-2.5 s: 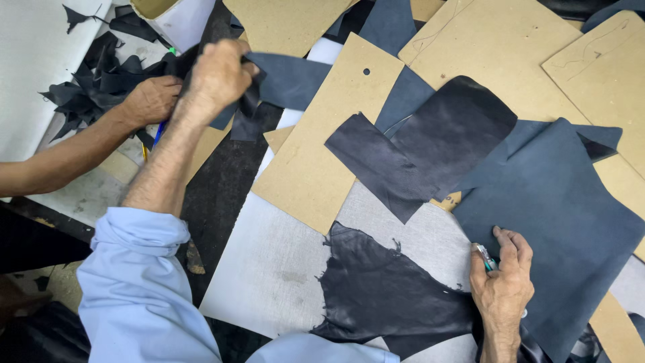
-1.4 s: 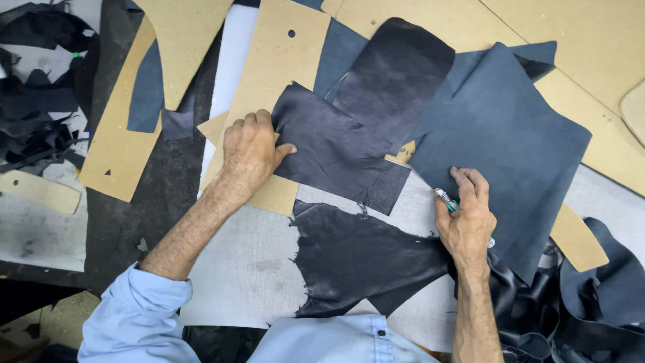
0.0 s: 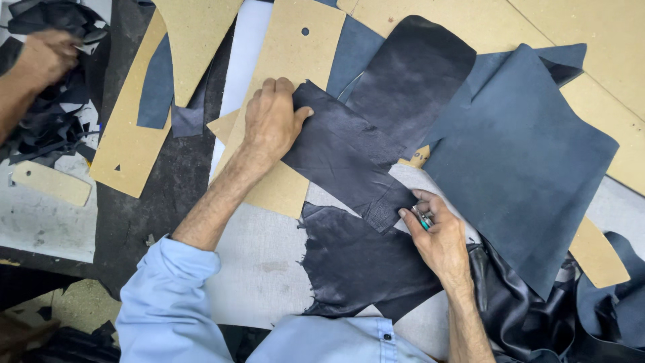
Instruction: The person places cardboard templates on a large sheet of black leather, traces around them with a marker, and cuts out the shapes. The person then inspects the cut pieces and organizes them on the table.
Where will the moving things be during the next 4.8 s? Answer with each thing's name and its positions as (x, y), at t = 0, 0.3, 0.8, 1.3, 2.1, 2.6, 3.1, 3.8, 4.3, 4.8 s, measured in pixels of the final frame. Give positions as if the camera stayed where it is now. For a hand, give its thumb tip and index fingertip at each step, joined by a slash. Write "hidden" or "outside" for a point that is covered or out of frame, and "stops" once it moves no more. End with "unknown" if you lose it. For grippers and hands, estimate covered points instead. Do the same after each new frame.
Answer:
teal craft knife: (423, 219) (418, 219) (435, 226) (411, 208) (441, 254) (422, 231) (434, 234) (444, 280) (444, 287) (437, 310)
cardboard template marked F/2 3XL USA M-10: (222, 127) (222, 127) (222, 127) (222, 127) (222, 127) (222, 127) (222, 127) (252, 119) (195, 89) (149, 111)
black leather strip: (355, 146) (354, 148) (391, 185) (354, 173) (349, 183) (247, 244) (147, 156) (172, 134) (158, 184) (158, 184)
black leather strip: (335, 173) (329, 172) (329, 172) (344, 187) (352, 193) (260, 221) (177, 140) hidden hidden hidden
left hand: (306, 113)/(289, 93) (312, 96)/(301, 88) (383, 203)/(405, 182) (311, 150)/(297, 114) (308, 168)/(302, 156) (232, 208)/(237, 185) (142, 149)/(126, 128) (283, 124)/(262, 114) (167, 92)/(163, 96) (83, 148)/(79, 147)
right hand: (401, 212)/(417, 192) (400, 214)/(422, 185) (396, 223)/(429, 177) (390, 206)/(413, 178) (420, 242)/(434, 229) (406, 227)/(417, 215) (420, 227)/(432, 218) (427, 264)/(450, 256) (434, 271)/(452, 268) (428, 289)/(454, 276)

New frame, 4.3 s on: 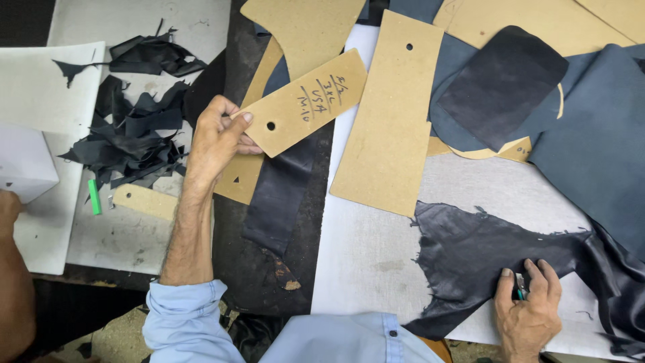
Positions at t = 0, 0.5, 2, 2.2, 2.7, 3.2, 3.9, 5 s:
teal craft knife: (521, 288) (520, 312) (523, 324) (522, 326) (500, 333) (504, 335) (528, 335) (486, 259)
cardboard template marked F/2 3XL USA M-10: (304, 103) (300, 118) (470, 249) (469, 248) (459, 245) (454, 244) (468, 245) (478, 245)
large ragged black leather hide: (479, 254) (479, 254) (479, 254) (479, 254) (479, 254) (479, 254) (479, 254) (442, 283)
left hand: (247, 113)/(243, 118) (195, 164)/(188, 164) (386, 257)/(384, 230) (387, 250)/(382, 224) (367, 253)/(363, 226) (361, 255)/(357, 229) (379, 251)/(378, 228) (381, 195)/(376, 189)
right hand: (507, 273)/(527, 269) (507, 291)/(533, 275) (504, 307)/(505, 296) (505, 311)/(502, 301) (489, 324)/(485, 319) (488, 329)/(487, 322) (509, 326)/(505, 318) (430, 236)/(418, 214)

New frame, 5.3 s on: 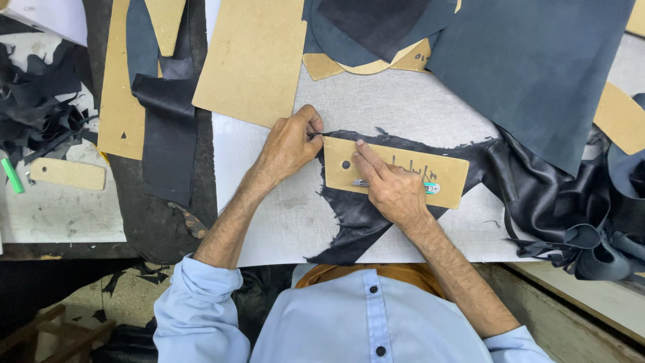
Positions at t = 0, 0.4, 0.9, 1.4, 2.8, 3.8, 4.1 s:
teal craft knife: (425, 187) (426, 188) (428, 192) (440, 220) (527, 240) (495, 195) (496, 196)
cardboard template marked F/2 3XL USA M-10: (396, 172) (396, 175) (390, 171) (357, 175) (488, 189) (448, 169) (450, 171)
black leather strip: (167, 139) (167, 139) (167, 139) (167, 139) (167, 139) (190, 128) (188, 129)
large ragged black leather hide: (363, 212) (362, 212) (375, 192) stops
left hand: (323, 137)/(320, 127) (320, 135)/(321, 121) (331, 183)/(329, 164) (312, 187)/(305, 168) (383, 210)/(348, 160) (189, 135)/(167, 137) (184, 137)/(167, 142)
right hand: (372, 171)/(356, 153) (374, 176)/(355, 158) (376, 186)/(370, 157) (373, 209)/(392, 173) (505, 217)/(507, 208) (470, 182)/(470, 171) (471, 185)/(472, 174)

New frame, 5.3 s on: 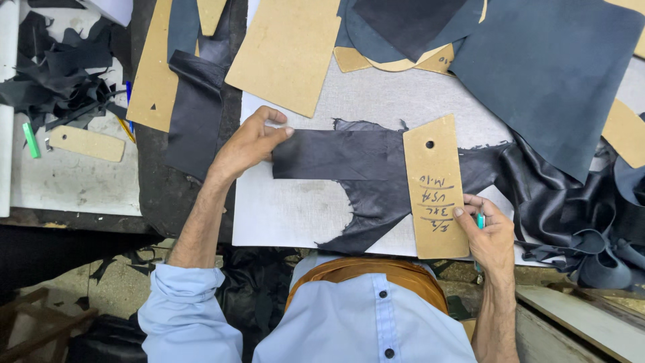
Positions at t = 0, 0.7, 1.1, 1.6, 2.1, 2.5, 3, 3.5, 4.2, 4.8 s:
teal craft knife: (481, 222) (499, 215) (507, 211) (510, 203) (513, 212) (510, 217) (448, 154) (417, 139) (605, 239) (502, 231)
cardboard template marked F/2 3XL USA M-10: (436, 188) (454, 184) (464, 183) (449, 178) (441, 188) (443, 186) (384, 144) (362, 135) (567, 163) (431, 227)
black leather strip: (341, 155) (352, 152) (345, 156) (345, 156) (345, 156) (345, 156) (345, 156) (345, 156) (287, 170) (238, 133)
black leather strip: (195, 113) (195, 113) (195, 113) (205, 111) (182, 226) (317, 176) (308, 168) (309, 166) (313, 145) (285, 102)
left hand: (291, 129)/(284, 118) (298, 161)/(290, 146) (266, 147)/(258, 144) (213, 142)/(199, 146) (260, 193)/(266, 152) (291, 150)/(292, 112) (259, 126)/(262, 105) (269, 128)/(265, 104) (260, 152)/(246, 142) (347, 225)/(345, 205)
right hand: (456, 210)/(458, 199) (475, 204)/(477, 190) (484, 201)/(486, 189) (481, 196)/(483, 185) (483, 208)/(482, 190) (479, 209)/(480, 197) (419, 156)/(418, 144) (390, 141)/(389, 132) (575, 207)/(589, 198) (473, 232)/(465, 221)

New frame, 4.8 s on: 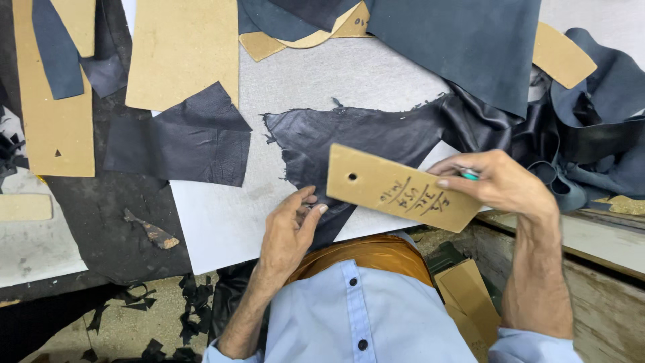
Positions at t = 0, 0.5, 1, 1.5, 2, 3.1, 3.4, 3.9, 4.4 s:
teal craft knife: (469, 175) (440, 119) (437, 196) (451, 186) (452, 189) (525, 179) (508, 195) (442, 195) (408, 192)
cardboard template marked F/2 3XL USA M-10: (403, 189) (351, 168) (342, 165) (349, 161) (358, 158) (491, 81) (479, 94) (413, 110) (373, 110)
left hand: (321, 211)/(315, 191) (301, 203)/(298, 195) (302, 206)/(285, 189) (304, 215)/(286, 197) (316, 216)/(306, 199) outside outside (412, 329)/(406, 330) (405, 310)/(402, 309)
right hand: (443, 184)/(434, 174) (417, 118)/(413, 103) (427, 195)/(419, 171) (439, 186)/(428, 171) (440, 190)/(430, 174) (513, 158)/(513, 153) (501, 170)/(501, 170) (429, 174)/(428, 158) (390, 178)/(393, 154)

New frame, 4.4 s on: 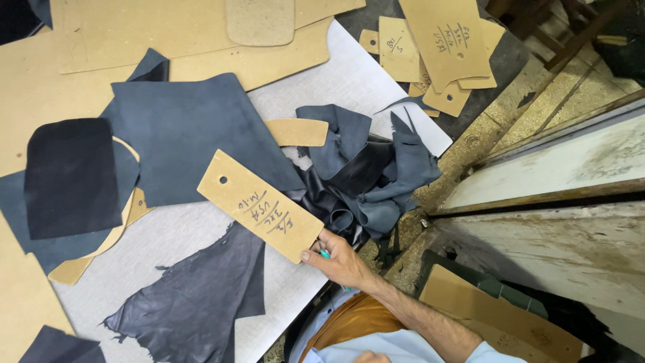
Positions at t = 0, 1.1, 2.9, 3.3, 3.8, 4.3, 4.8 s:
teal craft knife: (324, 254) (342, 235) (554, 100) (390, 68) (478, 150) (433, 146) (468, 112)
cardboard template marked F/2 3XL USA M-10: (260, 206) (270, 197) (347, 116) stops
cardboard template marked 3XL USA M10 F/2: hidden hidden (515, 76) (322, 41) (409, 75) (353, 102) (362, 83)
left hand: outside/(398, 362) outside (392, 335)/(385, 326) (473, 355)/(460, 353) (379, 338)/(375, 331) (372, 341)/(360, 327) (387, 326)/(370, 310)
right hand: (299, 254)/(293, 230) (318, 220)/(315, 214) (541, 75)/(550, 72) (365, 37)/(370, 31) (461, 119)/(465, 115) (408, 128)/(411, 122) (434, 101)/(438, 88)

